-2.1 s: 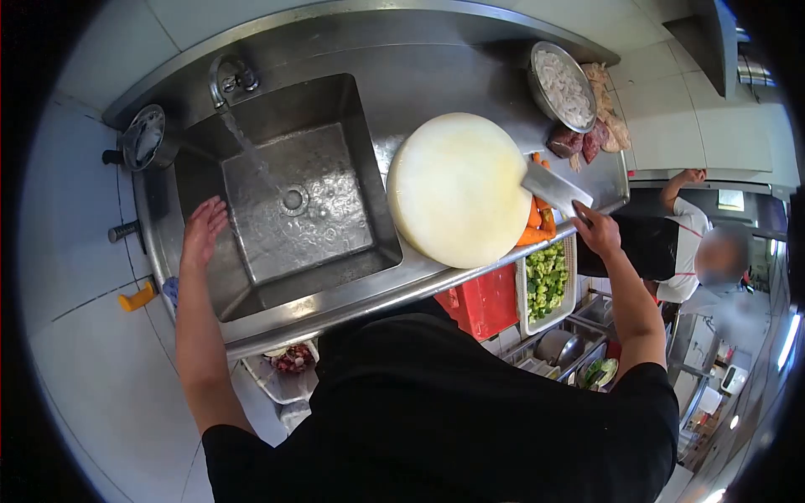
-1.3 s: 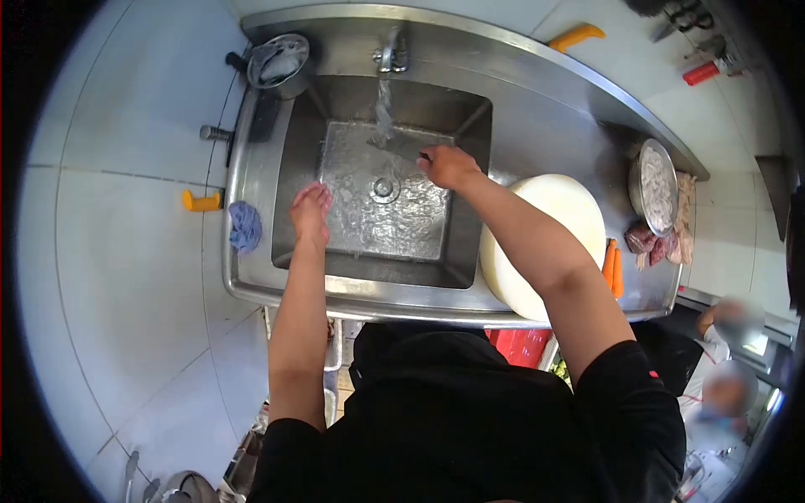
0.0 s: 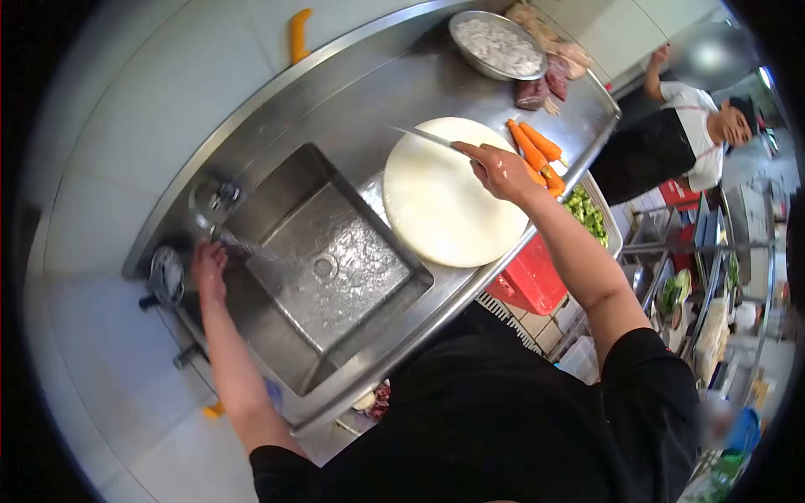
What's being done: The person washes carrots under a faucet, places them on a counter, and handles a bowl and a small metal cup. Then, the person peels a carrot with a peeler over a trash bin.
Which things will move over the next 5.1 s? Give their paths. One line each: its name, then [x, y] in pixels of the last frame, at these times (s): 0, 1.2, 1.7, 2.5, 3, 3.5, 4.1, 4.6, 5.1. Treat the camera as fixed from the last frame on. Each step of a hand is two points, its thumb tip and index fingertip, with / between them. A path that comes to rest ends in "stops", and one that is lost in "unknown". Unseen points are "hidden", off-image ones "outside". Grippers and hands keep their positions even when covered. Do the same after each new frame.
cleaver with wooden handle: [434, 138] [456, 151] [456, 151] [430, 204] [421, 208] [470, 164] [475, 176] stops
long carrot: [526, 146] [509, 161] [324, 246] [417, 257] [419, 255] [344, 281] [295, 340] [416, 293] [589, 245]
left hand: [205, 243]/[208, 238] [295, 256]/[286, 251] [330, 258]/[331, 252] [420, 277]/[410, 265] [420, 280]/[414, 265] [347, 299]/[339, 279] [301, 359]/[284, 331] [415, 307]/[399, 286] [220, 237]/[225, 235]
right hand: [476, 166]/[459, 146] [523, 194]/[515, 183] [446, 204]/[452, 181] [469, 236]/[471, 227] [461, 240]/[463, 235] [502, 198]/[502, 192] [374, 365]/[367, 354] [411, 336]/[403, 297] [583, 272]/[582, 251]

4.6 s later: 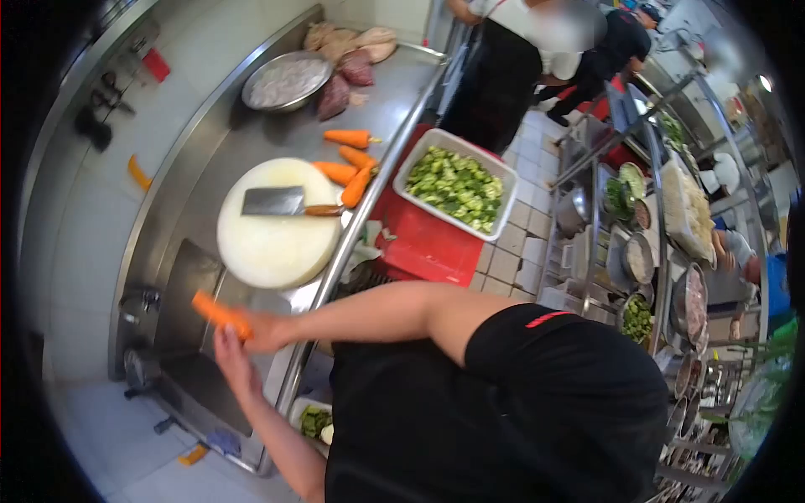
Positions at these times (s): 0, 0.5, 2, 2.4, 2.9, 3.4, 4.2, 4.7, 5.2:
long carrot: [223, 316] [405, 201] [199, 330] [201, 336] [212, 338] [212, 354] [232, 346] [188, 258] [209, 219]
tapered carrot: [356, 157] [356, 157] [356, 157] [363, 155] [198, 217] [182, 337] [206, 322] [190, 234] [223, 205]
left hand: [229, 327]/[226, 316] [151, 328]/[158, 327] [183, 316]/[195, 319] [187, 321]/[195, 323] [193, 327]/[198, 326] [191, 348]/[192, 341] [203, 331]/[220, 328] [195, 237]/[198, 245] [204, 216]/[191, 219]
right hand: [237, 351]/[224, 323] [396, 231]/[397, 211] [201, 252]/[204, 245] [371, 168]/[384, 158] [196, 213]/[208, 208] [169, 335]/[178, 343] [168, 294]/[174, 288] [365, 189]/[359, 166] [369, 188]/[374, 177]

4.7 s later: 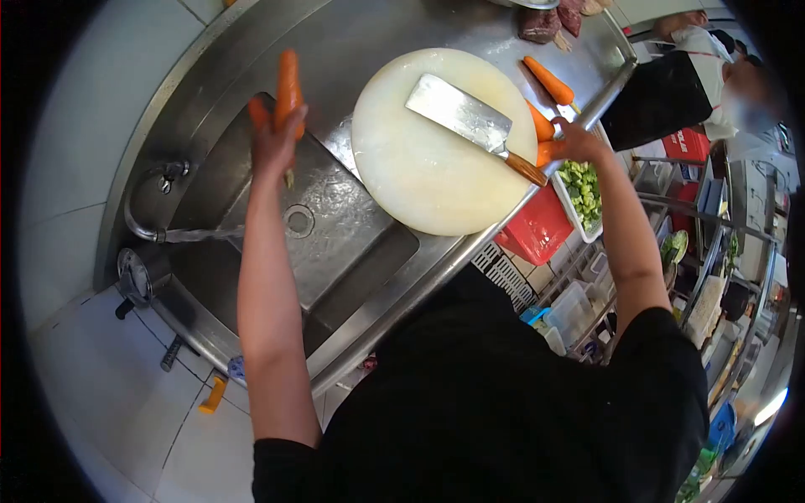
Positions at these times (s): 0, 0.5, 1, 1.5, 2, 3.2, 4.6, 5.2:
long carrot: [263, 126] [318, 73] [314, 82] stops
tapered carrot: [289, 96] [354, 67] stops
short carrot: [551, 151] [553, 153] [552, 144] [558, 149] [257, 201] [226, 243] [253, 255] [293, 73]
thick carrot: [540, 123] [540, 123] [540, 123] [540, 123] [540, 123] [540, 123] [540, 123] [531, 106]
left hand: [306, 106]/[292, 114] [322, 74]/[290, 67] [231, 228]/[232, 225] [235, 221]/[238, 220] [206, 214]/[221, 204] [234, 246]/[230, 232] [243, 248]/[254, 241] [297, 85]/[287, 81]
right hand: [554, 158]/[553, 125] [556, 159]/[562, 147] [560, 148]/[560, 129] [556, 160]/[564, 137] [262, 177]/[280, 187] [230, 220]/[231, 210] [261, 213]/[258, 197] [536, 129]/[542, 101]

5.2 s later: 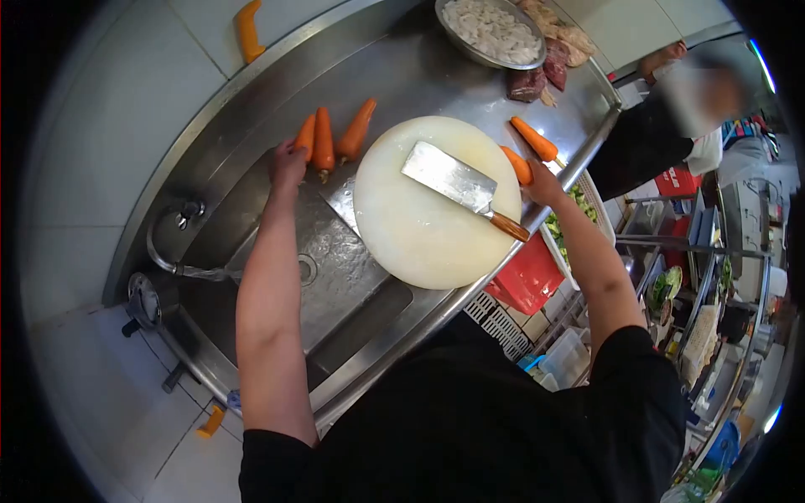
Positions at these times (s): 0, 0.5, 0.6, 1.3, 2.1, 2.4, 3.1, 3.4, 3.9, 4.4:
thick carrot: [517, 165] [484, 176] [324, 223] [258, 292] [270, 244] [250, 231] [351, 125] [341, 123] stops
carrot with pale stem: [535, 138] [535, 138] [535, 138] [535, 138] [535, 138] [535, 138] [535, 138] [535, 138] [533, 135] [418, 156]
left hand: [307, 144]/[298, 139] [219, 259]/[221, 255] [224, 265]/[229, 259] [276, 299]/[250, 284] [301, 259]/[285, 249] [282, 240]/[274, 235] [331, 435]/[333, 440] [367, 457]/[363, 458] [259, 385]/[264, 385] [216, 250]/[231, 243]
right hand: [522, 186]/[528, 159] [489, 198]/[471, 174] [325, 220]/[321, 222] [224, 261]/[233, 236] [233, 222]/[252, 223] [212, 209]/[229, 213] [348, 88]/[356, 87] [369, 89]/[380, 83] [531, 153]/[544, 142] [443, 162]/[424, 173]

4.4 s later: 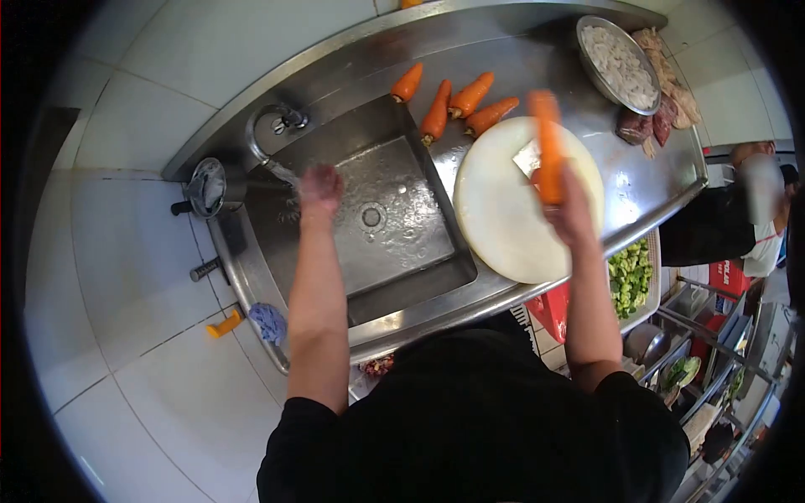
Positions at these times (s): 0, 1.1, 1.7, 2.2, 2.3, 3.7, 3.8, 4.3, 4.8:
carrot with pale stem: [547, 148] [299, 198] [315, 214] [342, 223] [343, 224] [325, 175] [330, 193] [322, 183] [505, 191]
left hand: [304, 166]/[321, 164] [307, 184]/[301, 191] [323, 196]/[308, 208] [352, 208]/[331, 215] [358, 214]/[335, 216] [320, 155]/[324, 160] [316, 168]/[323, 174] [277, 171]/[290, 166] [269, 116]/[276, 121]
right hand: [563, 163]/[540, 167] [332, 187]/[337, 211] [340, 208]/[338, 229] [351, 213]/[345, 233] [350, 221]/[349, 241] [330, 186]/[335, 178] [338, 206]/[343, 198] [319, 205]/[327, 198] [510, 218]/[520, 186]

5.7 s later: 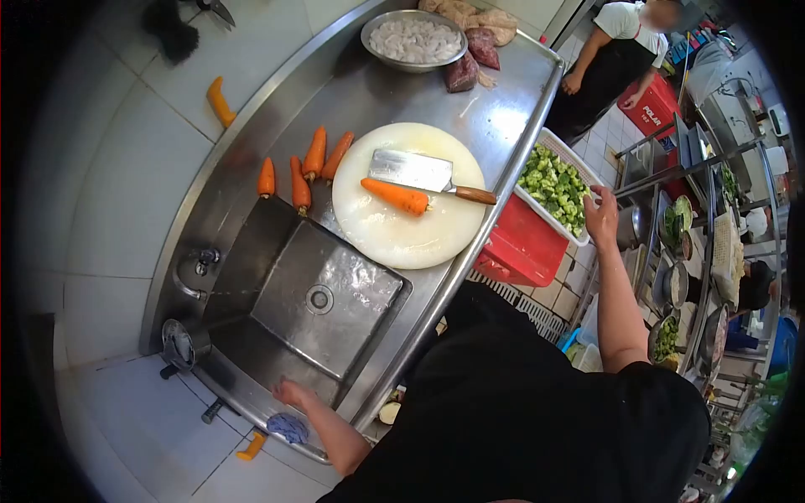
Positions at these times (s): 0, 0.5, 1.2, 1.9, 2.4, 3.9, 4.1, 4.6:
left hand: [277, 377]/[266, 382] [306, 408]/[300, 407] [366, 432]/[361, 432] [296, 349]/[294, 346] [245, 309]/[245, 307] [310, 405]/[309, 403] [313, 413]/[313, 411] [312, 414]/[311, 412]
right hand: [584, 197]/[591, 187] [523, 151]/[525, 142] [524, 120]/[522, 119] [551, 138]/[551, 131] [590, 107]/[590, 100] unknown

